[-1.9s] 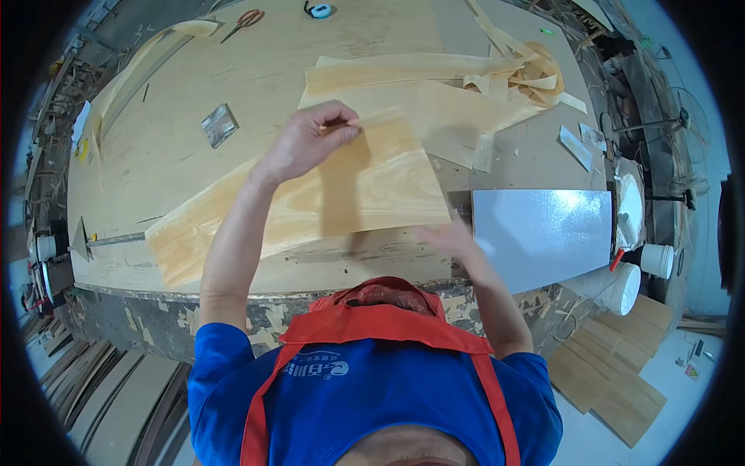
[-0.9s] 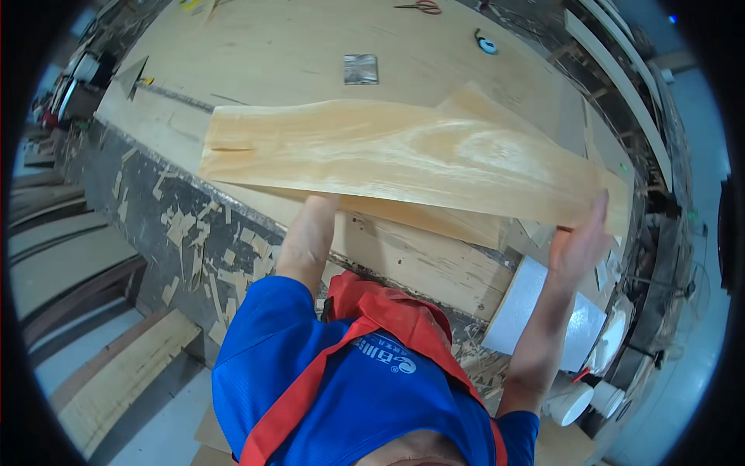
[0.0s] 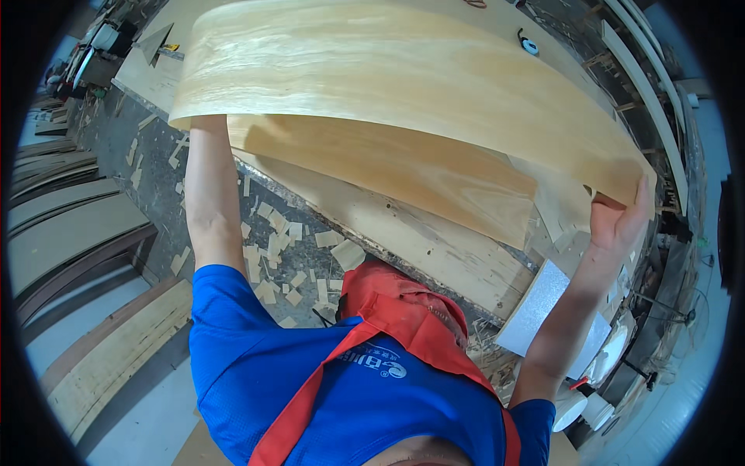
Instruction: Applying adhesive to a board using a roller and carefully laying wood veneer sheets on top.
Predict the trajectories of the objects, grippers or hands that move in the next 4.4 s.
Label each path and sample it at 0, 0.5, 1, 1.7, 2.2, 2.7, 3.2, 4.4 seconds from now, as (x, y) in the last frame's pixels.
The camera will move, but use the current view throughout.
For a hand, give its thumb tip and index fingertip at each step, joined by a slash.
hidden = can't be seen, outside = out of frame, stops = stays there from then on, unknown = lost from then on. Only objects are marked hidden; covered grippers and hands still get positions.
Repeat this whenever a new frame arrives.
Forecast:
wide wood veneer sheet: (425, 76) (424, 174) (480, 245) (555, 338) (578, 335) (596, 345) (601, 345) (600, 339)
left hand: (203, 43)/(221, 31) (316, 77)/(342, 53) (388, 157)/(391, 163) (563, 218)/(566, 228) (594, 235)/(600, 241) (625, 291)/(617, 296) (634, 308)/(633, 307) (632, 298)/(627, 293)
right hand: (640, 175)/(631, 158) (616, 245)/(610, 236) (612, 316)/(611, 306) (583, 355)/(583, 350) (583, 370)/(582, 366) (583, 367)/(583, 367) (585, 363)/(585, 363) (584, 360)/(585, 359)

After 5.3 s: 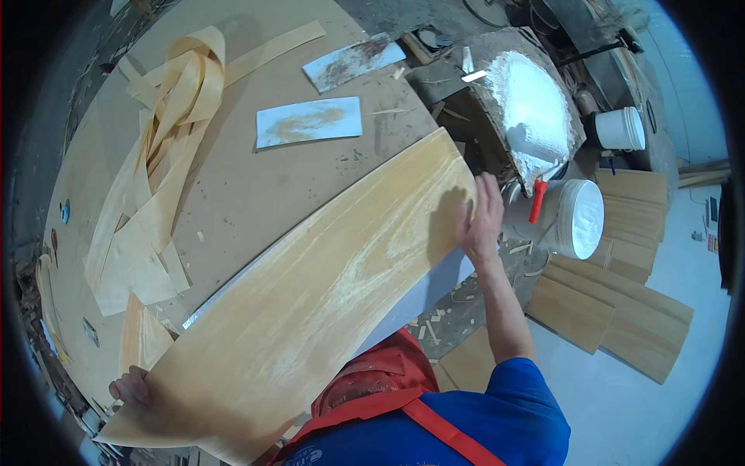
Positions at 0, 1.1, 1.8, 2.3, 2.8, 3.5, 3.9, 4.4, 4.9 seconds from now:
wide wood veneer sheet: (309, 301) (324, 297) (327, 315) (318, 312) (318, 310) (325, 303) (334, 300) (348, 291) (346, 272)
left hand: (124, 400)/(127, 398) (131, 370)/(141, 375) (142, 374)/(140, 371) (155, 375)/(149, 368) (162, 371)/(157, 367) (161, 386)/(155, 363) (162, 387)/(160, 360) (157, 380)/(167, 363) (169, 390)/(174, 374)
right hand: (469, 201)/(487, 177) (384, 235)/(375, 206) (333, 280)/(315, 254) (318, 300)/(298, 275) (307, 299)/(287, 276) (251, 343)/(228, 320) (248, 341)/(227, 320) (235, 350)/(211, 327) (235, 352)/(209, 328)

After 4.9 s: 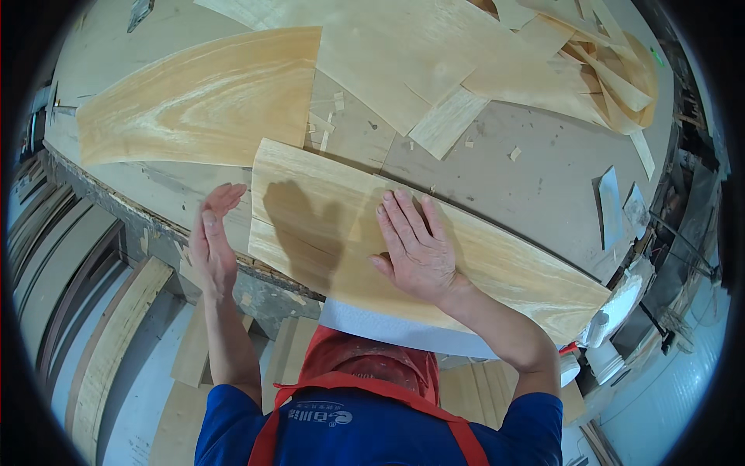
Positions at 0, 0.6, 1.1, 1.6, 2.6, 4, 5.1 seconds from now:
left hand: (204, 209)/(227, 185) (422, 281)/(422, 225) (485, 302)/(511, 270) (486, 295)/(513, 270) (489, 288)/(516, 267) (201, 278)/(193, 261) (114, 132)/(122, 119)
right hand: (376, 259)/(384, 209) (410, 266)/(429, 222) (557, 284)/(581, 279) (591, 286)/(605, 286) (563, 308)/(582, 296) (324, 228)/(348, 198) (197, 154)/(217, 131)

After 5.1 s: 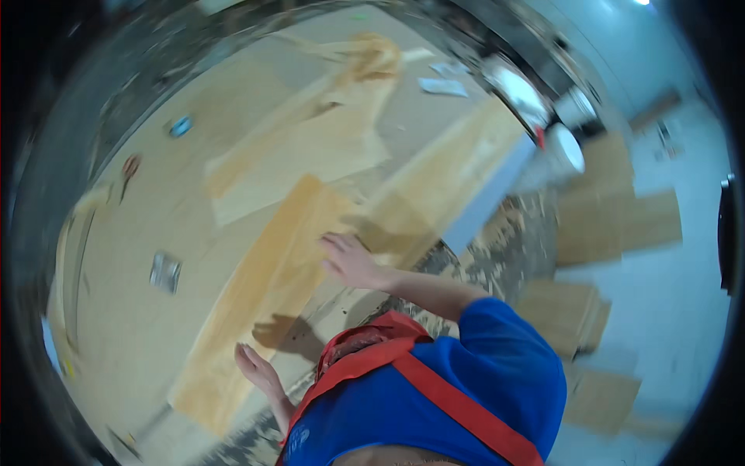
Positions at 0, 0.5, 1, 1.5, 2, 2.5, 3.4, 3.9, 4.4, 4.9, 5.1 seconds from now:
long narrow wood veneer strip: (67, 239) (67, 239) (67, 239) (67, 239) (67, 239) (60, 274) (190, 334) (281, 336) (249, 360) (274, 329) (293, 315)
left hand: (246, 347)/(238, 343) (271, 340)/(275, 350) (245, 384)/(257, 394) (156, 346)/(161, 351) (153, 335)/(152, 339) (157, 335)/(156, 339) (161, 359)/(170, 313) (239, 340)/(250, 319) (260, 362)/(262, 351) (308, 374)/(306, 363) (338, 372)/(332, 357)
right hand: (328, 263)/(325, 240) (315, 311)/(318, 311) (308, 236)/(319, 239) (206, 195)/(219, 196) (116, 193)/(113, 184) (83, 183)/(82, 178) (467, 246)/(451, 225) (529, 221)/(516, 218) (536, 287)/(531, 287) (519, 284)/(509, 282) (513, 285)/(505, 286)

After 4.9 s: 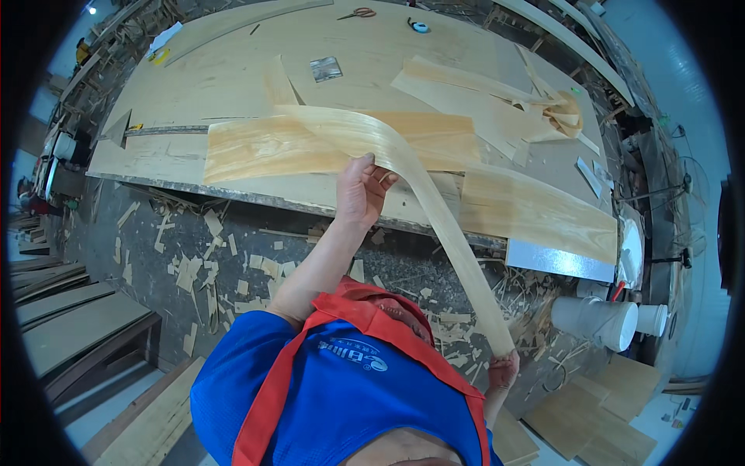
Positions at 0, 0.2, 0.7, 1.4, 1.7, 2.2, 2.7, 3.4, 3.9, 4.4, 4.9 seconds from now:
long narrow wood veneer strip: (372, 130) (391, 148) (435, 168) (484, 75) (513, 91) (424, 63) (315, 57) (240, 143) (352, 224) (423, 223) (455, 226)
left hand: (370, 150)/(376, 148) (387, 175)/(393, 167) (424, 161)/(446, 156) outside outside outside (352, 51)/(374, 41) (293, 123)/(302, 93) (424, 227)/(443, 206) (390, 166)/(382, 146) (376, 150)/(368, 144)
right hand: (517, 352)/(511, 342) (508, 354)/(502, 348) (494, 367)/(490, 361) (507, 357)/(503, 350) (520, 356)/(516, 347) (535, 336)/(541, 328) (435, 259)/(395, 260) (426, 232)/(409, 224) (503, 284)/(495, 268) (565, 331)/(565, 321) (592, 321)/(591, 315)

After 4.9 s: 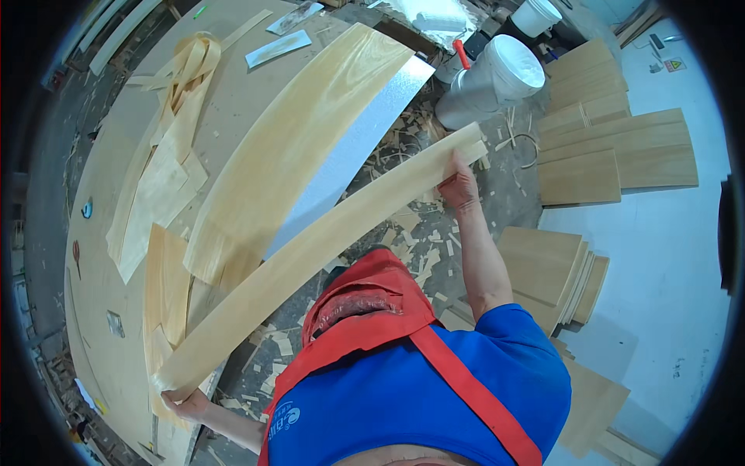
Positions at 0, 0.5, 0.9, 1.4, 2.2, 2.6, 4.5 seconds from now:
long narrow wood veneer strip: (233, 317) (270, 258) (302, 209) (302, 201) (309, 193) (309, 201) (320, 208)
left hand: (160, 392)/(159, 381) (177, 378)/(174, 365) (189, 377)/(187, 362) (193, 365)/(192, 353) (195, 364)/(194, 352) unknown
right hand: (455, 152)/(449, 144) (443, 102)/(441, 101) (434, 72)/(434, 71) (425, 69)/(428, 68) (437, 68)/(447, 67) (422, 66)/(424, 56) (407, 80)/(417, 63)

